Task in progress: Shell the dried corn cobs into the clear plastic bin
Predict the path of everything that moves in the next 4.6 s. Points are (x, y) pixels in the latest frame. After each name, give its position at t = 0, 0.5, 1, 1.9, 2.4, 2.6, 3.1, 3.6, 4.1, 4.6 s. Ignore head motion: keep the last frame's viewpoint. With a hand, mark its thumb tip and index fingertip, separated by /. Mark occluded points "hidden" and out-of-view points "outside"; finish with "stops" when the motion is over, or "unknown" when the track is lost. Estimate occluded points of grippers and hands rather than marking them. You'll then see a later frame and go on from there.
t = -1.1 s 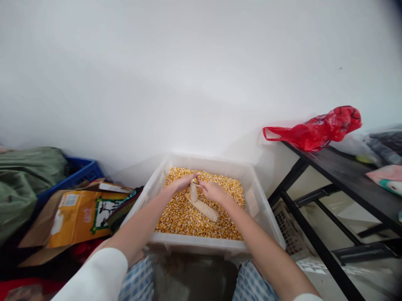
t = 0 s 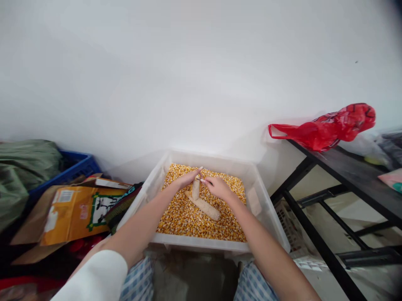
small metal shelling tool: (202, 181) (200, 182) (204, 182) (203, 182) (204, 180) (204, 182) (203, 182) (202, 183) (203, 183) (202, 190)
right hand: (204, 182)/(205, 186) (202, 185)/(203, 185) (207, 184)/(208, 187) (205, 186)/(205, 189) (207, 182)/(208, 186) (205, 184)/(206, 188) (206, 198)/(209, 199) (204, 188)/(203, 190) (205, 183)/(205, 187) (203, 190)/(206, 194)

